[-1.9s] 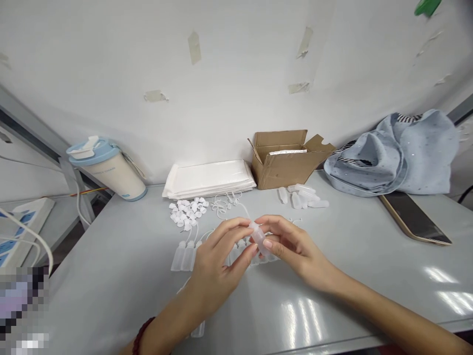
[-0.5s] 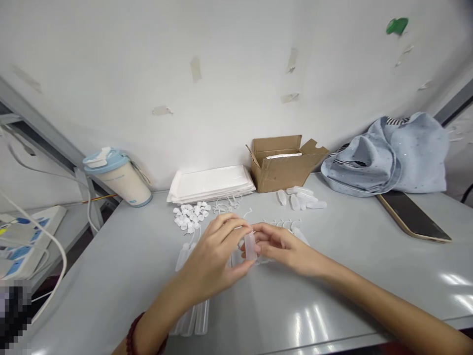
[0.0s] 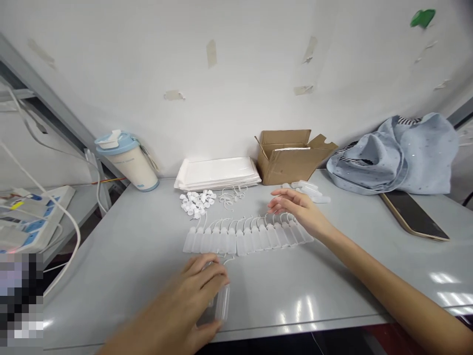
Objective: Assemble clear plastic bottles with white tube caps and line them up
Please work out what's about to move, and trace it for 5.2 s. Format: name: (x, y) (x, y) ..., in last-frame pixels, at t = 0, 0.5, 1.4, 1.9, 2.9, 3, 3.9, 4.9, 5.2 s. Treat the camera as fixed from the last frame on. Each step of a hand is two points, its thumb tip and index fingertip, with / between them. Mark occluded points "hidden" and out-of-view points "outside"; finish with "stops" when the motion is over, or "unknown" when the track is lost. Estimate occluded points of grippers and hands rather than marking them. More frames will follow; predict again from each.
clear plastic bottle: (222, 300) (220, 290) stops
clear plastic bottle: hidden hidden hidden (288, 191) (266, 216) (265, 219) (263, 223) (265, 232) (261, 233)
white tube cap: hidden hidden hidden (220, 197) (249, 216) (250, 217) (254, 221) (263, 217) (260, 215)
left hand: (212, 312)/(233, 291) (215, 302)/(229, 280) (220, 206)/(226, 206) (222, 198)/(221, 204) (249, 214)/(250, 218) (249, 216)/(252, 219) (252, 222)/(262, 219) (266, 242)/(269, 214) (261, 242)/(270, 218)
right hand: (277, 197)/(272, 195) (277, 198)/(273, 196) (297, 187)/(291, 188) (289, 193)/(284, 189) (265, 212)/(265, 212) (262, 215)/(267, 218) (257, 224)/(260, 220) (269, 215)/(259, 212) (267, 220)/(256, 217)

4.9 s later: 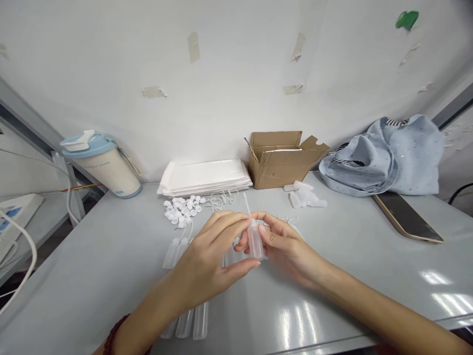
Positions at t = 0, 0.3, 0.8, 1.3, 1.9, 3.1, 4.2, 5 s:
clear plastic bottle: (255, 242) (250, 244) (226, 296) (208, 325) (210, 322) stops
white tube cap: (253, 224) (249, 223) (228, 270) (212, 297) stops
left hand: (254, 255)/(258, 223) (249, 255)/(258, 227) (223, 302)/(235, 282) (199, 339)/(222, 322) (200, 341)/(222, 317) (201, 209)/(213, 207) (200, 215)/(215, 208) (209, 214)/(215, 212)
right hand: (258, 224)/(247, 220) (255, 230)/(244, 226) (255, 243)/(249, 208) (270, 205)/(271, 186) (273, 200)/(275, 180) (285, 195)/(280, 193) (295, 191)/(287, 192) (284, 200)/(282, 194)

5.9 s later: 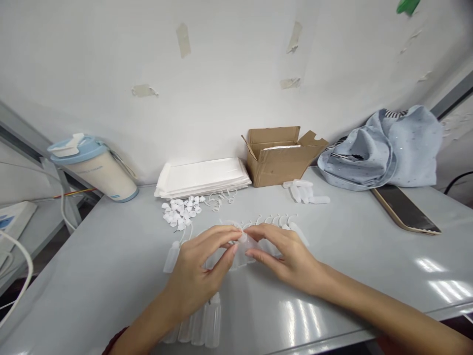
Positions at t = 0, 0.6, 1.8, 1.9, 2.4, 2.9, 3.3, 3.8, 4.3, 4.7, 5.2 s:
clear plastic bottle: (251, 246) (251, 248) (253, 248) (253, 250) (249, 258) (251, 260) (251, 250) (252, 254) (246, 261) (232, 332) (227, 319)
white tube cap: (242, 235) (243, 243) (243, 245) (244, 248) (242, 254) (242, 248) (246, 238) (248, 239) (246, 239) hidden hidden
left hand: (233, 246)/(244, 238) (242, 250)/(242, 246) (242, 251)/(243, 252) (244, 254)/(243, 252) (244, 260)/(253, 254) (240, 253)/(247, 245) (240, 254)/(246, 237) (252, 265)/(252, 239) (242, 278)/(255, 249) (218, 348)/(249, 315) (220, 333)/(240, 304)
right hand: (248, 253)/(243, 235) (249, 254)/(243, 238) (253, 253)/(243, 243) (254, 255)/(242, 244) (247, 271)/(241, 246) (251, 260)/(239, 238) (250, 248)/(242, 236) (248, 245)/(246, 241) (253, 236)/(254, 249) (266, 217)/(270, 244) (265, 218)/(268, 243)

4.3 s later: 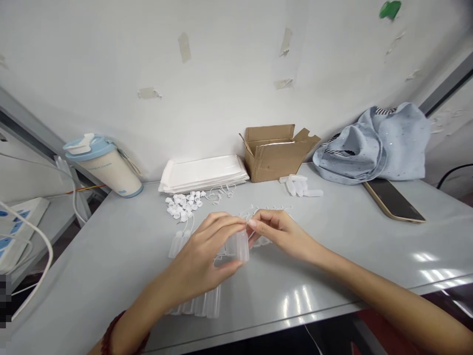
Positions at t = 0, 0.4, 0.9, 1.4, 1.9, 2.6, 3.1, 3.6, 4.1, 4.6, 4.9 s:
clear plastic bottle: (242, 245) (231, 307) (226, 297) (226, 293) stops
clear plastic bottle: hidden hidden hidden hidden hidden hidden (292, 190) (290, 192) (279, 197) (251, 226) (254, 222)
white tube cap: (243, 226) hidden hidden hidden (226, 273) stops
white tube cap: hidden hidden hidden hidden hidden hidden hidden (214, 208) (230, 212) (239, 221) (243, 220)
left hand: (239, 259)/(250, 233) (218, 319)/(245, 291) (220, 307)/(238, 283) (222, 308)/(235, 281) (228, 302)/(233, 269) (214, 208)/(222, 210) (209, 204)/(216, 196) (215, 210)/(223, 202) (224, 212)/(232, 213) (235, 222)/(242, 216) (237, 225)/(249, 219)
right hand: (248, 221)/(250, 234) (260, 206)/(264, 230) (260, 206)/(263, 229) (265, 201)/(268, 223) (267, 201)/(274, 219) (302, 179)/(294, 178) (299, 186)/(287, 186) (300, 195)/(280, 191) (274, 196)/(270, 191) (251, 235)/(246, 226) (251, 230)/(247, 224)

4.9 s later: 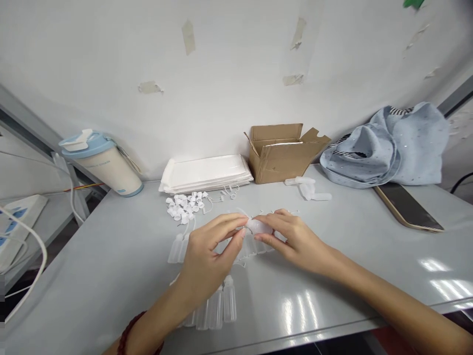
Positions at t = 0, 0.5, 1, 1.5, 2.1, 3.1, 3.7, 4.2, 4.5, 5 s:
clear plastic bottle: (259, 228) (261, 231) (261, 231) (261, 239) (256, 238) (254, 280) (244, 303) (239, 304) (239, 302) (240, 299)
white tube cap: (248, 225) (254, 223) (255, 223) (248, 234) (253, 226) (253, 256) (242, 280) stops
left hand: (242, 231)/(255, 224) (243, 236)/(264, 224) (245, 236)/(261, 231) (250, 233)/(251, 237) (243, 235)/(246, 213) (254, 294)/(261, 265) (240, 315)/(251, 296) (235, 312)/(248, 293) (237, 313)/(247, 294) (224, 215)/(228, 207)
right hand: (257, 236)/(251, 228) (258, 238)/(249, 215) (258, 239)/(253, 220) (262, 241)/(251, 235) (262, 242)/(249, 215) (280, 217)/(271, 199) (280, 204)/(273, 199) (278, 204)/(272, 199) (274, 208)/(269, 203) (281, 200)/(278, 193)

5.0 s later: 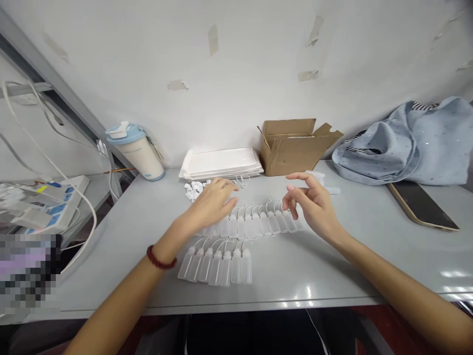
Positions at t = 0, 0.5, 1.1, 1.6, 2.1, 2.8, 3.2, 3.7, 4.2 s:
clear plastic bottle: hidden hidden (312, 182) (313, 183) (312, 171) (262, 209) (263, 209) (264, 215) (263, 215)
left hand: (236, 198)/(239, 192) (212, 190)/(222, 190) (210, 198)/(219, 203) (215, 196)/(220, 200) (216, 196)/(220, 201) (249, 204)/(247, 202) (249, 207)/(253, 206) (253, 209)/(253, 206) (256, 212)/(257, 213)
right hand: (289, 185)/(287, 180) (304, 173)/(304, 164) (313, 174)/(306, 172) (316, 177)/(307, 172) (312, 173)/(305, 165) (267, 214)/(267, 207) (265, 216)/(266, 211) (262, 223)/(262, 205) (265, 223)/(255, 204)

